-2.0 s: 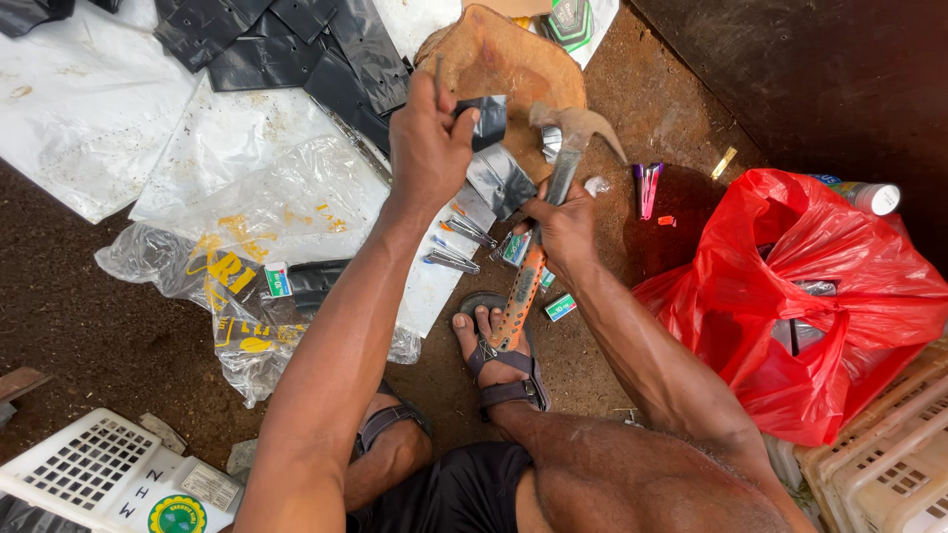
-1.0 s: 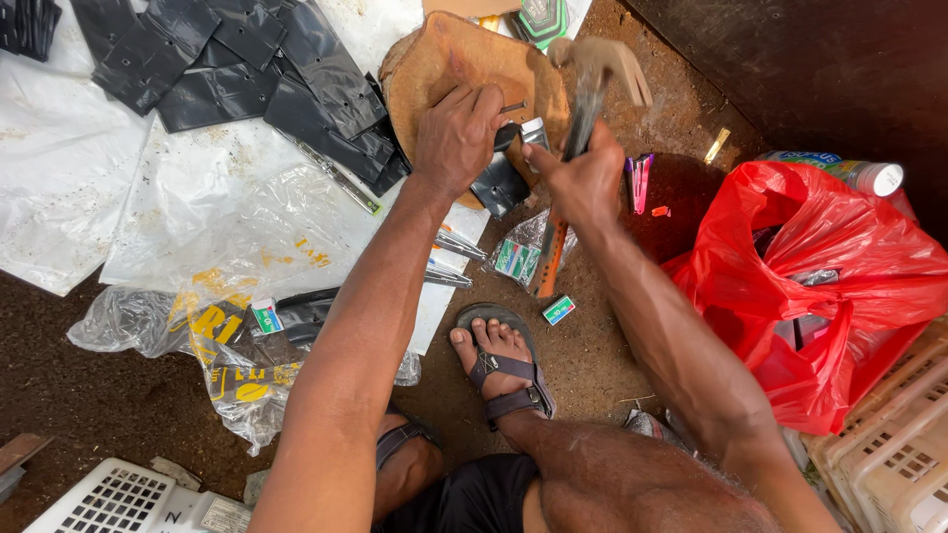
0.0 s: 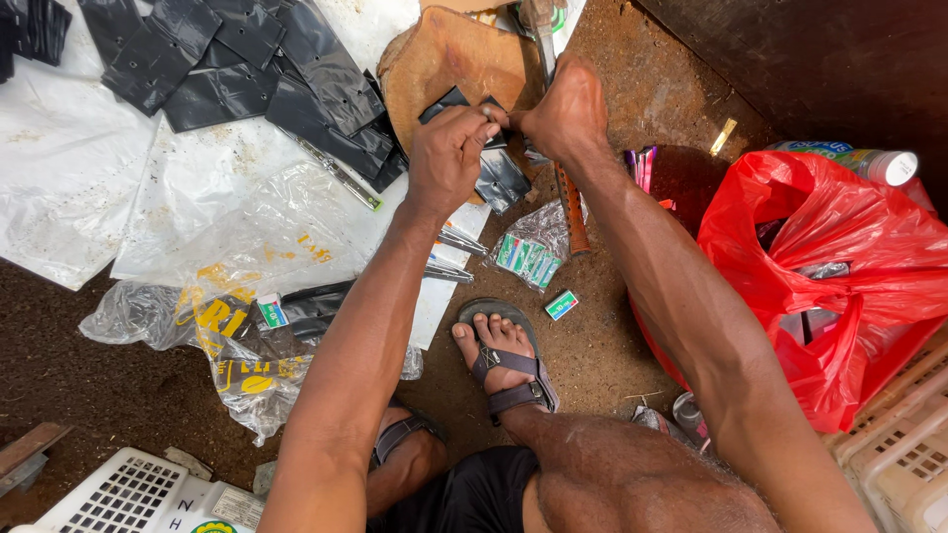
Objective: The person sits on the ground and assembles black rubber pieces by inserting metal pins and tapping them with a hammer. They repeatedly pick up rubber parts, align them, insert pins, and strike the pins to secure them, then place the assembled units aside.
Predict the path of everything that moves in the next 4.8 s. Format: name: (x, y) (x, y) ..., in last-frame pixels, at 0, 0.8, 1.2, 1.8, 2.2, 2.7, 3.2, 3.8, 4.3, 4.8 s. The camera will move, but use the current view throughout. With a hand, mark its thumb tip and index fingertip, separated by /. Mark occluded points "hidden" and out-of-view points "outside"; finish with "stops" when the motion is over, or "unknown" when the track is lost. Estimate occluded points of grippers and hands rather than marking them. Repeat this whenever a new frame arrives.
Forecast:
claw hammer with orange and black handle: (555, 111) (582, 134) (578, 196) (579, 197) (575, 199) (579, 206) (568, 206) (564, 220) (559, 208) (545, 159)
thin metal punch pin: (487, 116) (503, 131) (501, 131) (492, 126) (404, 96) (438, 202) (426, 210) (411, 199) (389, 191) (317, 151)
folded black plastic piece: (481, 144) (478, 146) (478, 147) (479, 152) (480, 155) (476, 153) (467, 169) (490, 189) (474, 182) (433, 142)
left hand: (495, 123)/(498, 119) (493, 137)/(501, 124) (494, 139)/(504, 124) (490, 120)/(490, 117) (437, 114)/(434, 110) (489, 204)/(458, 211) (473, 210)/(431, 203) (476, 204)/(432, 200) (458, 186)/(411, 184) (361, 134)/(346, 151)
right hand: (498, 118)/(558, 81) (565, 140)/(575, 137) (561, 190)/(573, 179) (550, 191)/(560, 196) (540, 200)/(553, 199) (546, 200)/(557, 197) (521, 213)/(546, 216) (512, 233)/(548, 232) (513, 208)/(543, 218) (512, 156)/(523, 146)

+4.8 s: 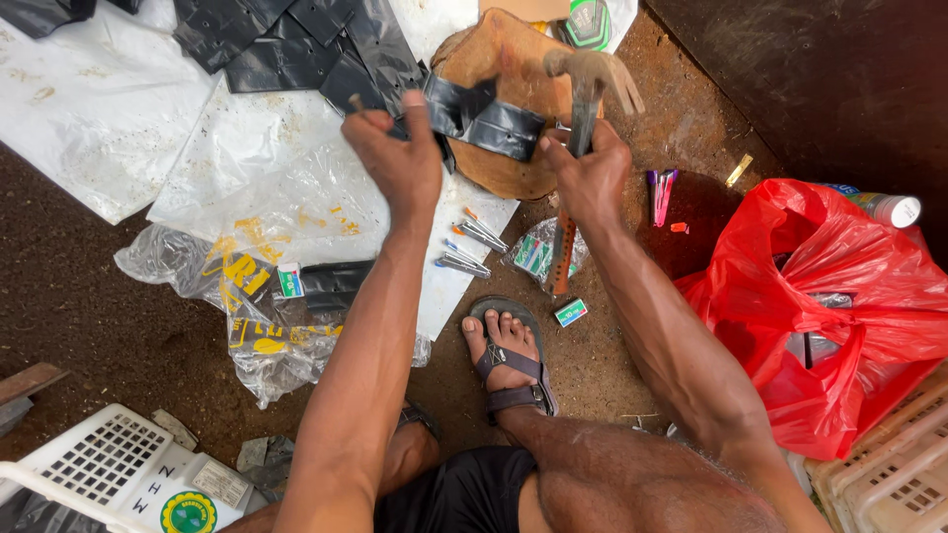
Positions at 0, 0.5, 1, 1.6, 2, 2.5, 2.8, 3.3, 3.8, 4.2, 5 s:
claw hammer with orange and black handle: (579, 151) (594, 183) (566, 193) (496, 190) (501, 206) (501, 207) (506, 256) (552, 255) (570, 236) (635, 173) (646, 208)
thin metal punch pin: (364, 113) (409, 105) (449, 99) (437, 40) (528, 79) (520, 88) (516, 91) (514, 105) (513, 122) stops
folded black plastic piece: (477, 117) (479, 111) (482, 115) (494, 114) (498, 115) (495, 120) (487, 116) (486, 115) (482, 120) stops
left hand: (409, 102)/(391, 117) (497, 148)/(488, 132) (476, 111)/(457, 95) (435, 39)/(443, 25) (530, 89)/(531, 75) (525, 103)/(521, 88) (521, 100)/(516, 90) (519, 108)/(517, 100) (503, 123)/(514, 111) stops
right hand: (548, 145)/(560, 136) (563, 168)/(571, 174) (542, 168)/(547, 186) (481, 182)/(496, 181) (475, 193)/(492, 179) (482, 202)/(495, 184) (489, 249)/(503, 237) (531, 244)/(542, 248) (549, 227)/(559, 240) (615, 179)/(619, 185) (631, 214)/(626, 189)

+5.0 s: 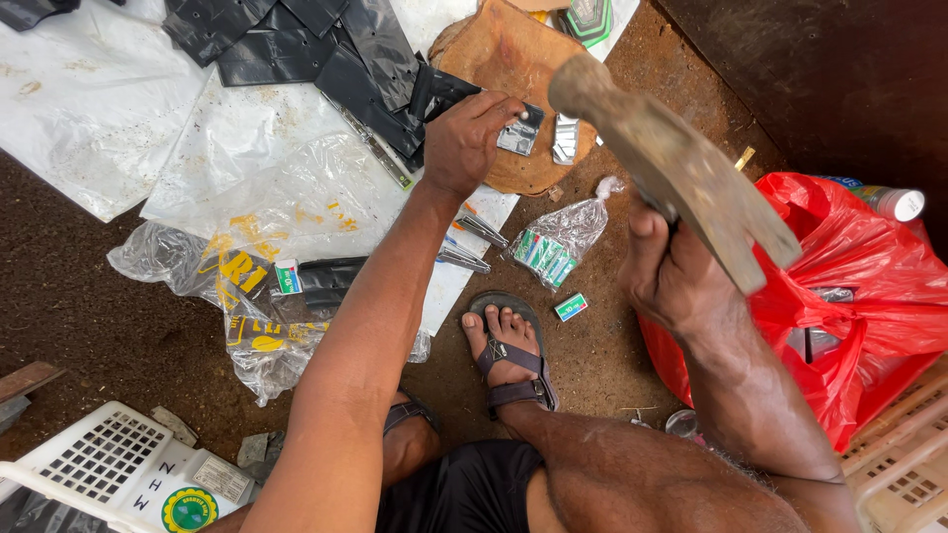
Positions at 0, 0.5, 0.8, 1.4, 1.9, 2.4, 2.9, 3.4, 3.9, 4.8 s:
claw hammer with orange and black handle: (664, 200) (638, 188) (600, 173) (580, 308) (547, 308) stops
thin metal punch pin: (521, 114) (518, 109) (522, 112) (420, 17) (429, 54) (438, 88) (445, 119) (357, 162) (436, 200) (416, 241)
folded black plastic piece: (481, 114) (475, 108) (473, 109) (465, 77) (478, 118) (525, 226) (532, 308) hidden hidden hidden
left hand: (504, 109)/(521, 98) (493, 111)/(515, 102) (501, 113)/(516, 102) (444, 60)/(449, 37) (451, 89)/(467, 75) (524, 178)/(541, 183) (436, 112)/(456, 127) (362, 159)/(354, 159) (430, 225)/(420, 198) (408, 216)/(409, 225)
right hand: (645, 206)/(640, 181) (616, 201)/(611, 180) (591, 178)/(588, 159) (548, 263)/(553, 281) (522, 290)/(542, 288) (524, 208)/(532, 203) (527, 296)/(560, 295) (462, 185)/(459, 172) (488, 228)/(492, 220) (481, 255)/(483, 244)

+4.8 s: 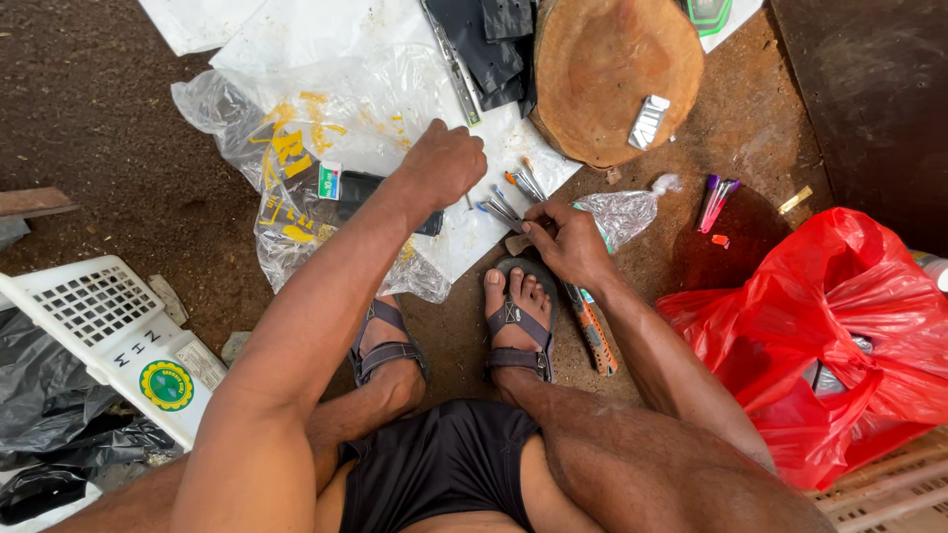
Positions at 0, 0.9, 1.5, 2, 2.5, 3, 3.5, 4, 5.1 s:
stack of black punched plastic pieces: (467, 27) (456, 12) (471, 5) (542, 49) (580, 81) (590, 107) (589, 95) (580, 98) (611, 114)
left hand: (467, 168)/(465, 177) (477, 34)/(450, 62) (469, 14)/(445, 20) (532, 27)/(513, 2) (583, 75)/(564, 30) (558, 135)/(563, 103) (538, 74)/(522, 42) (543, 56)/(623, 64) (630, 147)/(618, 119)
right hand: (528, 226)/(531, 216) (540, 213)/(541, 207) (550, 209)/(551, 202) (602, 133)/(606, 103) (615, 152)/(621, 121) (624, 155)/(633, 125) (624, 153)/(641, 121) (616, 163)/(625, 140) (616, 154)/(617, 133)

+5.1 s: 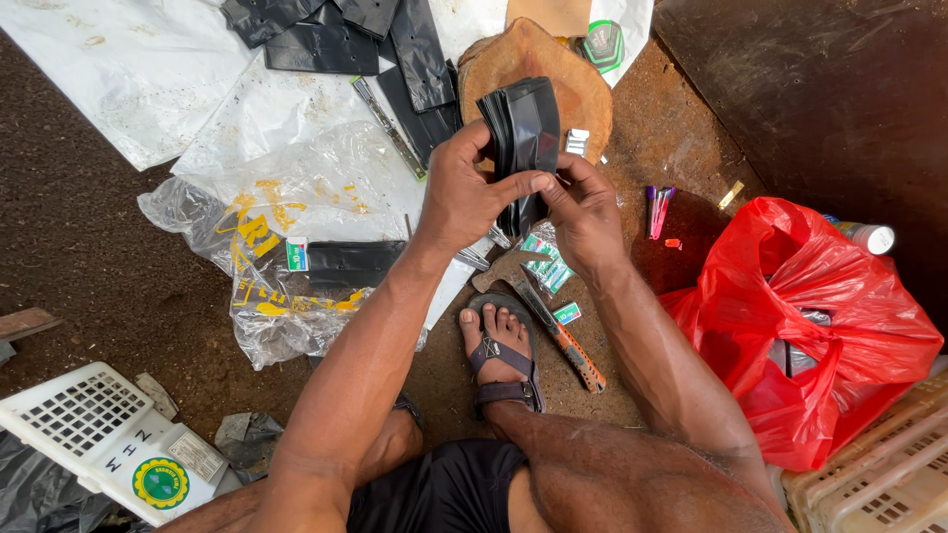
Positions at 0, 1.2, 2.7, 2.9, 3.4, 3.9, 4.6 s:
stack of black punched plastic pieces: (521, 148) (498, 180) (533, 157) (559, 154) (553, 164) (565, 170) (548, 159)
left hand: (542, 176)/(527, 152) (479, 129)/(498, 144) (526, 181)/(530, 141) (538, 189)/(545, 150) (544, 185)/(549, 174) (543, 175)/(546, 171) (543, 182)/(542, 162)
right hand: (539, 181)/(537, 162) (509, 187)/(513, 181) (572, 183)/(607, 168) (532, 208)/(563, 190) (561, 188)/(574, 184) (573, 178)/(583, 176) (555, 190)/(562, 177)

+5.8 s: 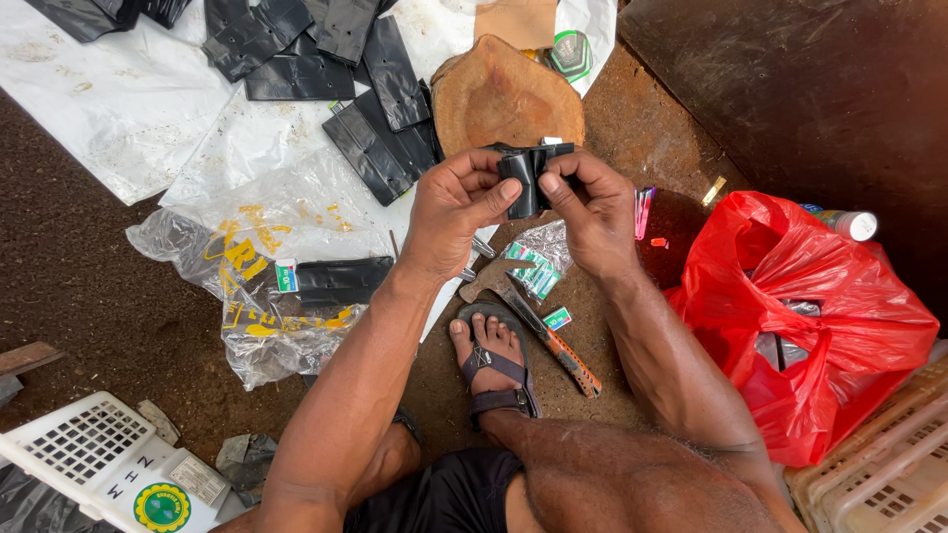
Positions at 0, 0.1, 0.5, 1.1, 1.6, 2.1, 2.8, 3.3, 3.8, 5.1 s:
stack of black punched plastic pieces: (529, 175) (527, 171) (532, 169) (531, 168) (531, 171) (521, 163) (511, 160) (521, 174) (531, 173) (529, 177)
left hand: (512, 189)/(510, 173) (516, 188)/(514, 169) (504, 175)/(510, 162) (516, 180)/(518, 169) (509, 175)/(515, 163) (501, 159)/(512, 149) (497, 159)/(491, 138) (501, 164)/(491, 139) (493, 154)/(490, 139) (493, 158)/(485, 139)
right hand: (542, 179)/(542, 180) (543, 180)/(545, 180) (548, 163)/(564, 163) (540, 181)/(544, 176) (532, 172)/(537, 177) (523, 187)/(527, 158) (544, 164)/(539, 142) (509, 179)/(520, 156) (549, 150)/(556, 145) (546, 167)/(540, 137)

